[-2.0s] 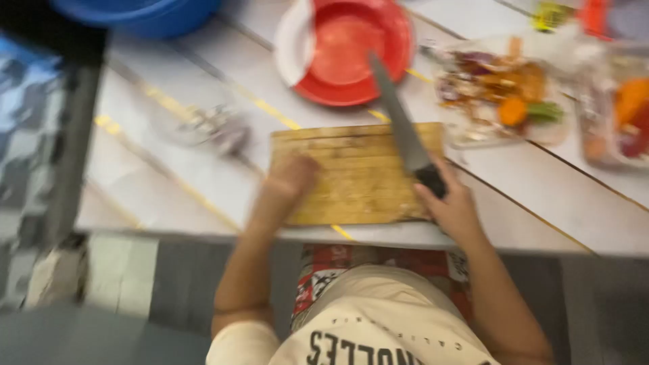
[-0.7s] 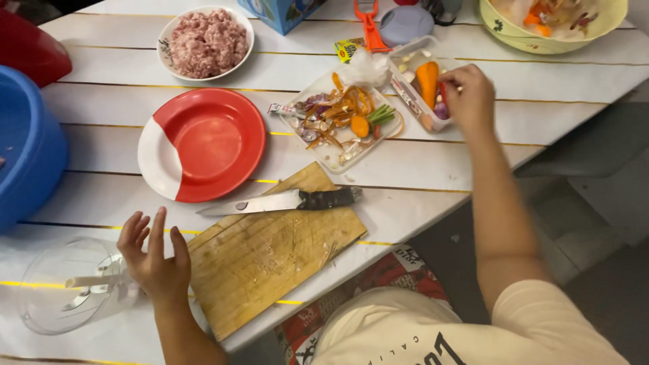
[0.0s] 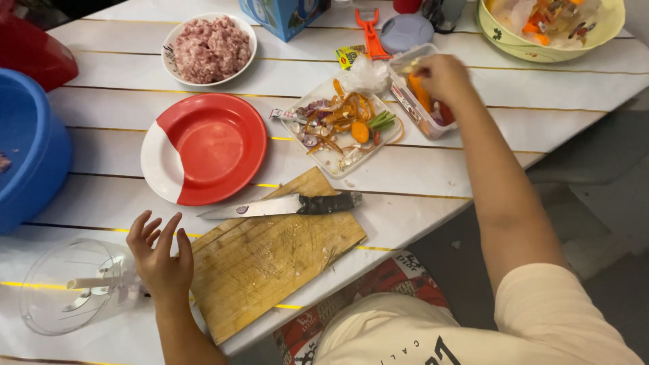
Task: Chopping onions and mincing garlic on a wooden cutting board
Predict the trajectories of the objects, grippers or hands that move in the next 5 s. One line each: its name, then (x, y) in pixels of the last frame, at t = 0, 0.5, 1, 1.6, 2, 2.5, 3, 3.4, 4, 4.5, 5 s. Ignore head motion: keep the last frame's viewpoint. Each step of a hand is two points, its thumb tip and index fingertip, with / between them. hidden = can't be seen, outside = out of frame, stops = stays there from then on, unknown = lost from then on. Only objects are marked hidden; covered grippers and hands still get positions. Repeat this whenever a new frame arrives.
large kitchen knife with black handle: (285, 206) (285, 206) (285, 206) (282, 208) (288, 243) (305, 258) (284, 257) (298, 258) (287, 259) (275, 259) (282, 260)
small peeled red onion: (409, 130) (366, 151) (312, 176) (255, 266) (255, 268) (256, 267) (258, 263) stops
left hand: (175, 229)/(180, 217) (172, 233)/(175, 220) (170, 238)/(168, 225) (252, 272)/(249, 260) (264, 274)/(248, 265) (260, 270)/(248, 266) (263, 270)/(250, 265) (263, 269)/(250, 266) (268, 270)/(255, 272) stops
right hand: (424, 79)/(414, 73) (410, 84)/(405, 84) (312, 167)/(304, 160) (307, 223)/(291, 208) (311, 261)/(295, 239) (349, 274)/(314, 254) (346, 262)/(290, 258) (372, 261)/(305, 258) (328, 272)/(295, 258) (312, 275)/(283, 263) (330, 271)/(291, 261)

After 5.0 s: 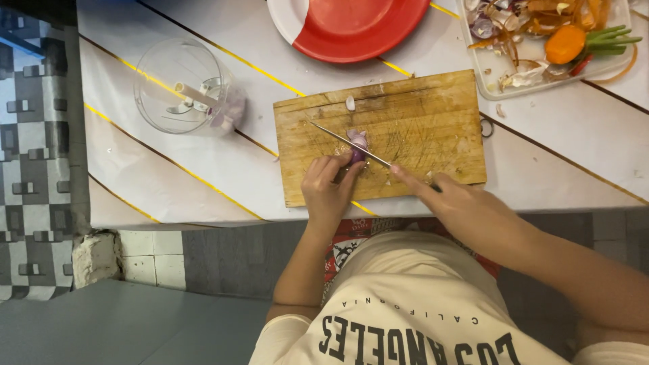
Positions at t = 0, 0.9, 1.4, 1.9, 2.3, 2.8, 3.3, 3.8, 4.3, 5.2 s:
large kitchen knife with black handle: (381, 161) (366, 156) (375, 164) (377, 164) (370, 158) (371, 163) (369, 160) (366, 158) (368, 162) (373, 170)
left hand: (364, 163)/(352, 161) (360, 165)/(350, 161) (362, 166)/(349, 163) (360, 164)/(348, 163) (359, 162)/(350, 159) (362, 166)/(349, 163) (359, 163)/(347, 162) (358, 165)/(347, 162) (362, 168)/(351, 158) (351, 176)/(345, 167)
right hand: (437, 201)/(399, 169) (412, 195)/(375, 163) (420, 204)/(392, 172) (422, 205)/(395, 173) (443, 201)/(379, 167) (419, 202)/(389, 172) (418, 199)/(388, 170) (413, 194)/(379, 162) (405, 199)/(381, 165) (415, 206)/(386, 177)

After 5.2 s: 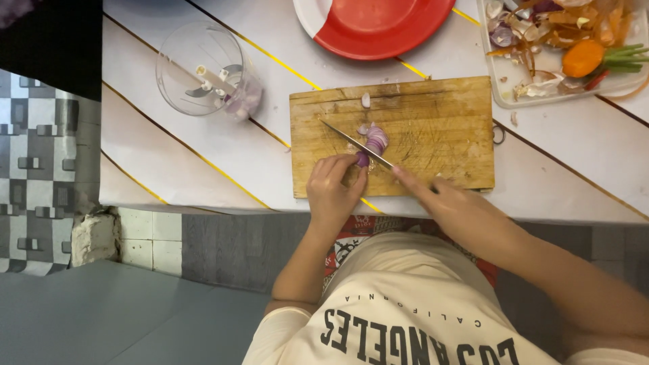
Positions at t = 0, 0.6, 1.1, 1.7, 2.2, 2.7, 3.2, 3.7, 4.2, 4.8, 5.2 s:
large kitchen knife with black handle: (386, 164) (377, 161) (375, 162) (374, 163) (375, 167) (384, 169) (385, 173) (388, 174) (391, 174) (380, 169) (365, 159)
right hand: (425, 203)/(398, 172) (417, 198)/(391, 170) (417, 202)/(390, 173) (413, 204)/(388, 177) (418, 216)/(391, 176) (424, 214)/(397, 173) (431, 219)/(400, 180) (434, 224)/(403, 183) (458, 224)/(405, 181) (426, 214)/(393, 176) (431, 203)/(374, 165)

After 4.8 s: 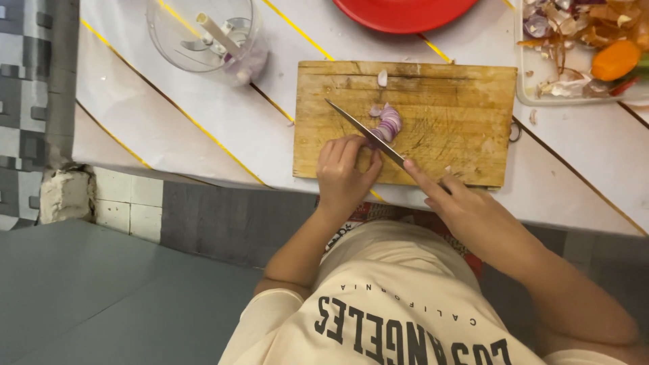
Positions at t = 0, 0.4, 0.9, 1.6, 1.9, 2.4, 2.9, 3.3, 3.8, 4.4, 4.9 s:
large kitchen knife with black handle: (393, 155) (378, 142) (425, 135) (468, 87) (470, 89) (469, 103) (462, 106) (468, 101) (464, 100) (461, 102) (457, 103)
small peeled red onion: (384, 127) (387, 126) (391, 129) (315, 70) (273, 37) outside hidden hidden hidden hidden hidden
left hand: (372, 148)/(366, 143) (369, 148)/(364, 143) (385, 137)/(385, 124) (411, 109)/(402, 81) (403, 110)/(396, 108) outside outside (371, 142)/(366, 120) (374, 135)/(373, 132) (364, 136)/(368, 127) (350, 129)/(359, 119)
right hand: (435, 208)/(407, 164) (442, 197)/(388, 151) (444, 170)/(432, 124) (477, 123)/(488, 65) (476, 124)/(488, 66) (472, 138)/(487, 80) (467, 142)/(479, 85) (468, 140)/(480, 84) (468, 137)/(476, 83) (468, 140)/(475, 85) (467, 139)/(473, 80)

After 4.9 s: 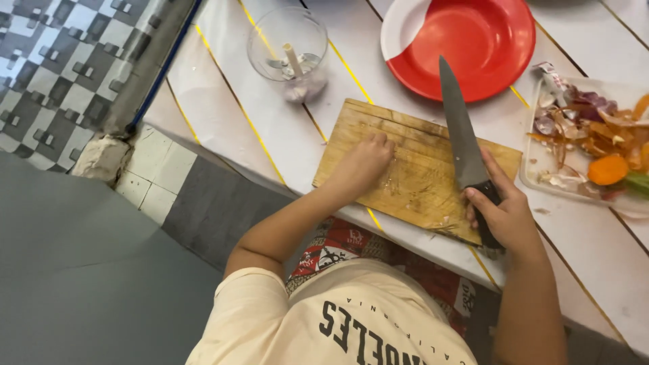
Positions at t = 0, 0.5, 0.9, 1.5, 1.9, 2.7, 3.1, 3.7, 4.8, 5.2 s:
large kitchen knife with black handle: (467, 160) (466, 163) (467, 167) (479, 155) (512, 157) outside outside outside (453, 205) (441, 190)
small peeled red onion: hidden hidden hidden hidden hidden hidden hidden (528, 197) (419, 173) (418, 172)
left hand: (375, 161)/(385, 155) (308, 43)/(300, 44) (350, 161)/(357, 152) (278, 58)/(295, 49) (319, 46)/(334, 36) outside outside (538, 215)/(533, 192) (419, 184)/(419, 170) (419, 185)/(416, 171)
right hand: (469, 190)/(484, 146) (468, 194)/(481, 150) (468, 196)/(480, 152) (480, 195)/(493, 151) (508, 193)/(524, 149) outside outside outside (466, 256)/(466, 214) (456, 237)/(452, 198)

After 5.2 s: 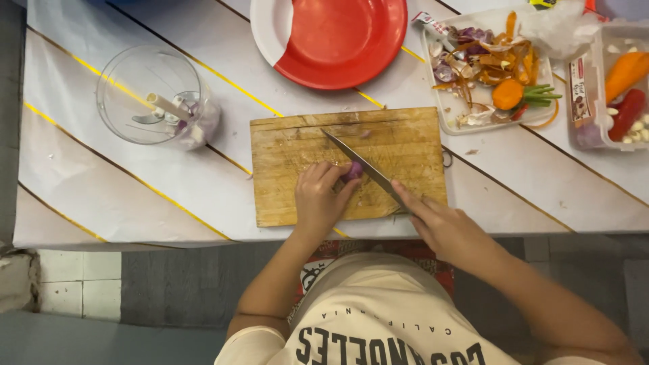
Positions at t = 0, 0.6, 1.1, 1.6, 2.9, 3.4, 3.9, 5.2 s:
large kitchen knife with black handle: (381, 181) (375, 174) (381, 173) (389, 185) (363, 173) (372, 181) (377, 181) (354, 167)
right hand: (414, 220)/(394, 186) (408, 214)/(389, 179) (411, 220)/(394, 180) (419, 226)/(399, 185) (395, 216)/(376, 180) (403, 220)/(383, 180) (412, 225)/(391, 184) (391, 208)/(367, 171)

